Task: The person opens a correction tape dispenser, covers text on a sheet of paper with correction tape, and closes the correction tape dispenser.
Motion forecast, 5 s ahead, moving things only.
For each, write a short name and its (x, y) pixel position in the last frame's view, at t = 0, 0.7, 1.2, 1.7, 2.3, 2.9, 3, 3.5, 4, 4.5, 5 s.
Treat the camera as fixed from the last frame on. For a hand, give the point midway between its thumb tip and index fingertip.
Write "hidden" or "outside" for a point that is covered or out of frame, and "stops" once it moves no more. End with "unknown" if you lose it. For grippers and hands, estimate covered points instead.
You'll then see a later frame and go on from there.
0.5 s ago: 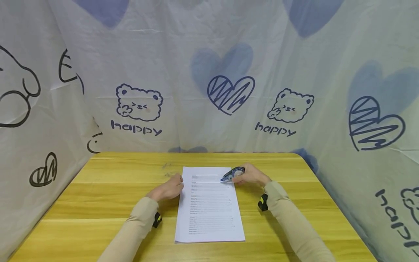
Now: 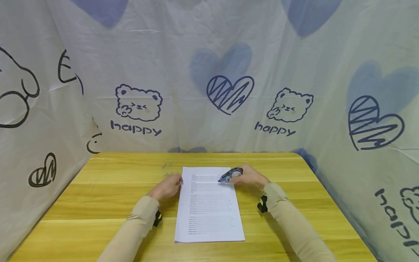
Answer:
blue and black correction tape dispenser: (230, 175) (226, 174) (224, 174) (222, 174) (220, 174) (219, 174) (219, 174) (218, 175) (218, 175) (218, 177) (215, 174)
small dark correction tape cap: (179, 182) (183, 179) (190, 177) (195, 175) (199, 177) (203, 177) (203, 177) (204, 177) (204, 177) (205, 179) (202, 176)
left hand: (182, 179) (188, 180) (196, 176) (202, 176) (207, 177) (209, 178) (209, 178) (210, 177) (210, 177) (211, 179) (207, 176)
right hand: (227, 178) (223, 177) (220, 176) (219, 175) (216, 174) (214, 174) (214, 174) (213, 175) (214, 176) (214, 179) (210, 173)

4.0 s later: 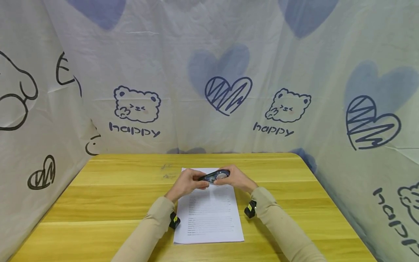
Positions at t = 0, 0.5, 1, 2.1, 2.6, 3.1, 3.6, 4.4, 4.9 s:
blue and black correction tape dispenser: (217, 176) (217, 178) (213, 175) (213, 180) (222, 179) (234, 176) (247, 175) (261, 175) hidden
small dark correction tape cap: (202, 178) (204, 180) (201, 177) (204, 178) (214, 176) (227, 173) (241, 172) (255, 173) hidden
left hand: (208, 178) (210, 180) (206, 177) (205, 177) (199, 177) (195, 176) (187, 174) (180, 176) unknown
right hand: (212, 177) (213, 180) (208, 174) (209, 178) (219, 178) (231, 176) (243, 175) (257, 175) unknown

